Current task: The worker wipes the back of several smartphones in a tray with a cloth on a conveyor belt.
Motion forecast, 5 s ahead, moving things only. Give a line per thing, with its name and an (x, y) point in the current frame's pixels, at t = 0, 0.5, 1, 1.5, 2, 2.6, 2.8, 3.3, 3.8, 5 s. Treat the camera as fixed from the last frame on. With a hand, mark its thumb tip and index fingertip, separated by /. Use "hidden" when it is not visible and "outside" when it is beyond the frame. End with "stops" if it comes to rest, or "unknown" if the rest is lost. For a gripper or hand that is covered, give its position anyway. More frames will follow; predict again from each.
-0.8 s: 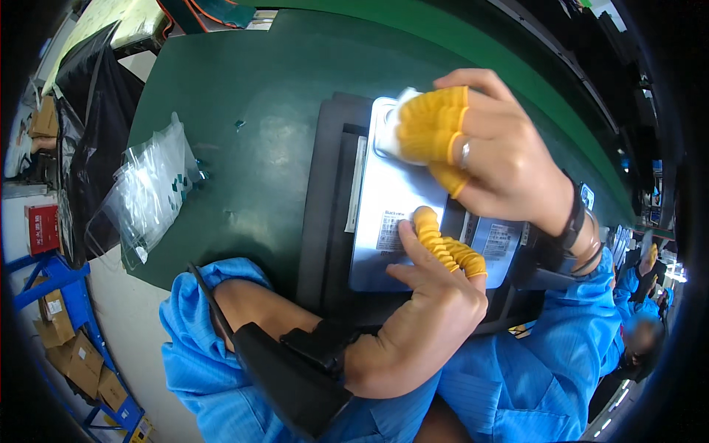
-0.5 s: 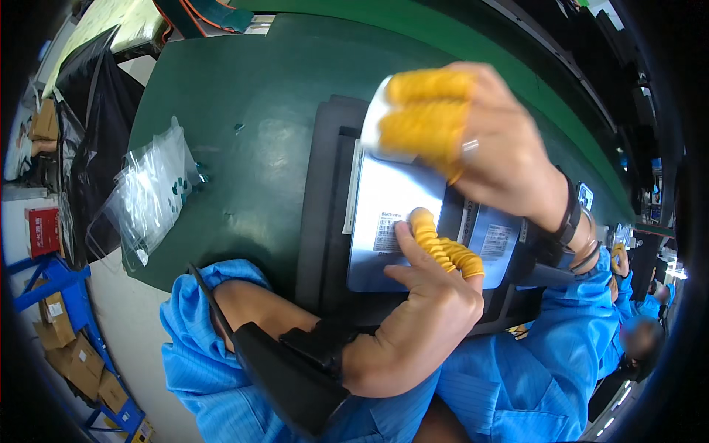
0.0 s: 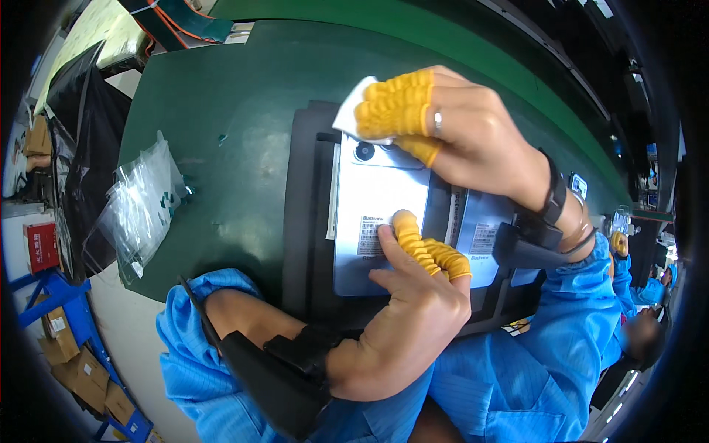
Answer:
white wiping cloth: (357, 111) (397, 146) (449, 135) (420, 147) (415, 158) (378, 167) (409, 125) (425, 136) (420, 168) (590, 264)
left hand: (416, 273)/(421, 263) (419, 271)/(412, 269) (413, 272)/(413, 262) (416, 276)/(416, 264) (422, 273)/(418, 262) (424, 274)/(420, 261) (419, 273)/(419, 263) (417, 274)/(419, 264) (413, 278)/(417, 264) (316, 193)/(288, 92)
right hand: (406, 141)/(393, 131) (445, 199)/(434, 189) (474, 134)/(462, 121) (449, 144)/(434, 133) (451, 189)/(447, 184) (429, 179)/(430, 181) (440, 120)/(426, 122) (452, 137)/(438, 137) (459, 195)/(443, 181) (613, 209)/(627, 199)

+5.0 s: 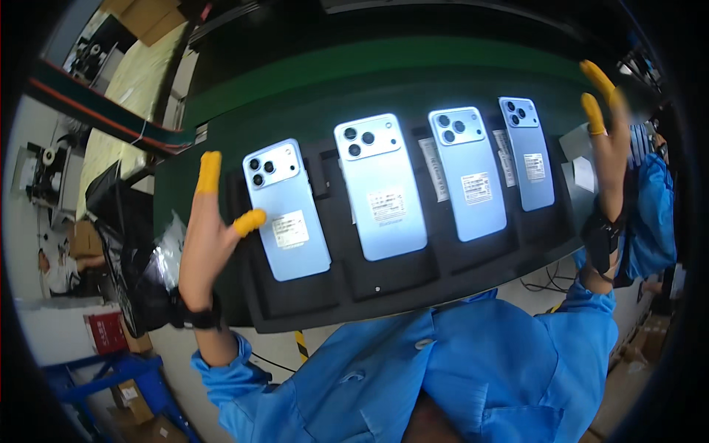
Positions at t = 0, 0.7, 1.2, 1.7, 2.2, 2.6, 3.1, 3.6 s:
light blue smartphone: (286, 210) (285, 250) (268, 241) (304, 199) (304, 196) (308, 195) (257, 165) (227, 202)
light blue smartphone: (381, 186) (386, 203) (389, 222) (369, 184) (367, 178) (363, 180) (386, 124) (439, 130)
left hand: (259, 215)/(221, 163) (275, 279)/(212, 225) (264, 269)/(182, 221) (282, 164)/(264, 138) (281, 163)/(264, 126) (284, 158)/(271, 116) (208, 166)/(231, 150) (198, 185)/(219, 189)
right hand: (583, 107)/(592, 85) (416, 216)/(383, 127) (420, 237)/(397, 139) (356, 150)/(346, 101) (347, 143)/(347, 94) (334, 155)/(343, 102) (405, 90)/(382, 107) (447, 90)/(399, 100)

